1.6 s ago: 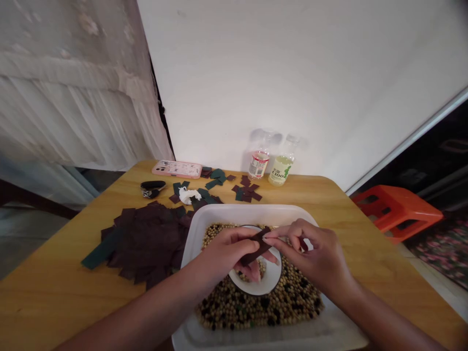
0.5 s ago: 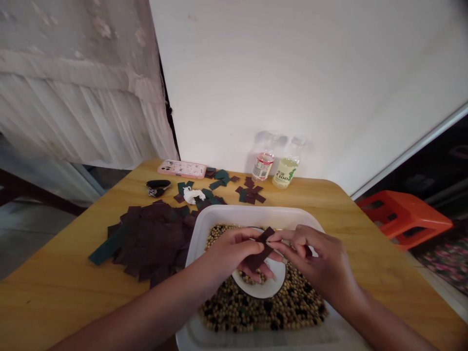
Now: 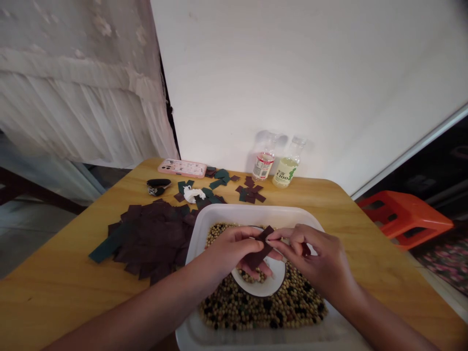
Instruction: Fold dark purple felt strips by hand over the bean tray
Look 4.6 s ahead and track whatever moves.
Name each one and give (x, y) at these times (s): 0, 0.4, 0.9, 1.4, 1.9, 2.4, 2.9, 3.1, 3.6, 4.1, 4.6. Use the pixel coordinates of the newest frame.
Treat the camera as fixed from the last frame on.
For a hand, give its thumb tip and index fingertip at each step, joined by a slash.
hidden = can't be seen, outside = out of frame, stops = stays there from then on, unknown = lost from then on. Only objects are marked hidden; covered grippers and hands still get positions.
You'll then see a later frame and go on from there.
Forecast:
dark purple felt strip: (259, 249) (259, 248) (259, 249) (258, 249) (258, 248) (259, 248) (259, 248) (259, 247) (260, 247) (259, 236) (272, 255)
left hand: (269, 247)/(278, 245) (269, 247)/(277, 246) (269, 246)/(276, 247) (270, 246)/(276, 245) (271, 246)/(277, 246) (269, 246)/(276, 246) (268, 245)/(277, 243) (268, 245)/(278, 241) (269, 245)/(275, 245) (263, 234)/(271, 232) (272, 252)/(277, 248)
right hand: (277, 242)/(301, 262) (277, 244)/(301, 262) (278, 242)/(300, 262) (277, 244)/(301, 264) (277, 244)/(300, 262) (275, 243)/(296, 257) (277, 243)/(297, 251) (276, 242)/(296, 248) (277, 241)/(290, 241) (281, 237)/(296, 238) (281, 236)/(298, 235)

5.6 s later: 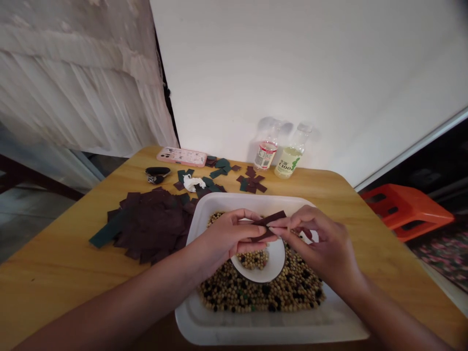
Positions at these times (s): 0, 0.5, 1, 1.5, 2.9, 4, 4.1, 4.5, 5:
left hand: (269, 229)/(262, 221) (270, 232)/(271, 222) (271, 234)/(270, 223) (272, 231)/(267, 224) (267, 228)/(271, 225) (268, 228)/(270, 226) (268, 228)/(271, 227) (268, 227)/(266, 223) (266, 228)/(263, 221)
right hand: (281, 230)/(290, 229) (284, 228)/(308, 238) (282, 231)/(316, 253) (282, 224)/(316, 244) (277, 223)/(311, 237) (278, 224)/(308, 237) (278, 223)/(306, 236) (280, 224)/(311, 241) (282, 225)/(311, 250)

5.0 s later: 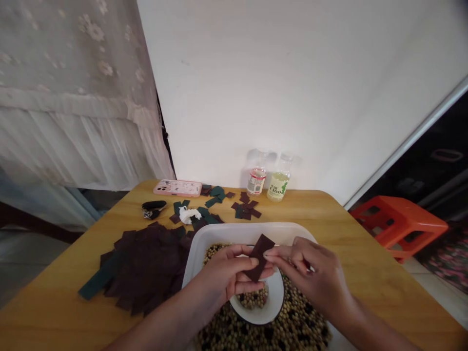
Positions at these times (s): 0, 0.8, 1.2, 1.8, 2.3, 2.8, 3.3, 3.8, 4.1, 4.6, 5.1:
dark purple felt strip: (260, 256) (260, 260) (264, 264) (263, 264) (264, 280) (263, 278) (263, 271) (264, 268) (263, 268) (262, 267) (260, 264)
left hand: (262, 261)/(258, 253) (266, 266)/(258, 256) (267, 270)/(263, 262) (267, 267)/(264, 262) (271, 275)/(272, 272) (269, 272)/(271, 271) (266, 270)/(268, 268) (266, 271)/(268, 267) (266, 270)/(268, 267) (266, 271)/(266, 268) (265, 266)/(262, 263)

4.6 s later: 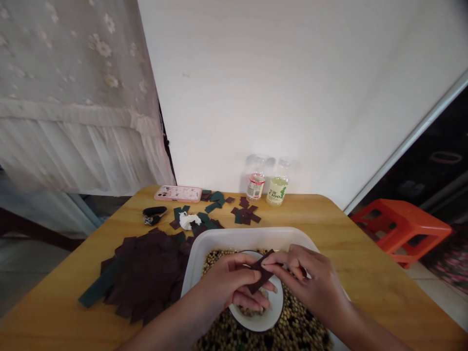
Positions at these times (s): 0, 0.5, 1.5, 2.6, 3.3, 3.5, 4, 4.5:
dark purple felt strip: (261, 272) (259, 269) (258, 267) (258, 268) (255, 264) (257, 267) (259, 267) (254, 261)
left hand: (265, 276)/(265, 273) (264, 271)/(261, 268) (261, 269)/(258, 265) (251, 272)/(258, 265) (251, 266)/(257, 259) (253, 270)/(259, 265) (254, 270)/(258, 264) (249, 266)/(253, 263)

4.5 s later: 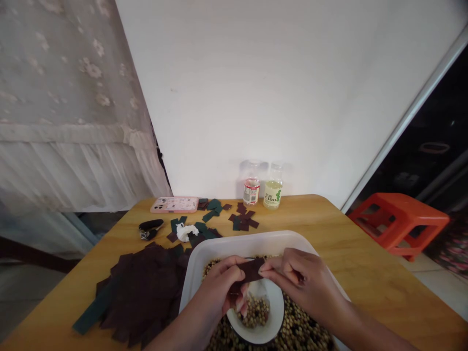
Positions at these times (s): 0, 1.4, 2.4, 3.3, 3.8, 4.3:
dark purple felt strip: (251, 270) (258, 281) (255, 273) (255, 275) (253, 272) (257, 277)
left hand: (246, 276)/(251, 271) (251, 283)/(260, 278) (248, 277)/(251, 274) (248, 277)/(250, 274) (247, 277)/(249, 275) (248, 277)/(253, 271)
right hand: (269, 269)/(300, 288) (273, 265)/(301, 286) (269, 267)/(290, 272) (270, 269)/(298, 283) (271, 269)/(301, 284) (271, 267)/(301, 285)

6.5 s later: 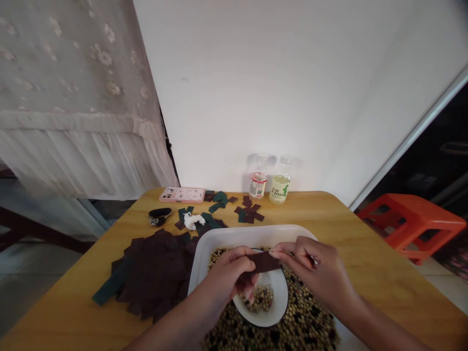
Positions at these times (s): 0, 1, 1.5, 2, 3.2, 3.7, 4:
dark purple felt strip: (263, 262) (270, 277) (271, 277) (269, 277) (266, 263) stops
left hand: (257, 266)/(260, 263) (274, 278)/(279, 271) (275, 280)/(280, 272) (273, 277)/(278, 267) (268, 268)/(274, 258) (267, 263)/(271, 257) (267, 263)/(271, 263)
right hand: (279, 254)/(311, 273) (279, 256)/(310, 281) (277, 262)/(309, 287) (278, 259)/(311, 282) (280, 257)/(311, 280) (278, 261)/(310, 285) (277, 262)/(311, 285)

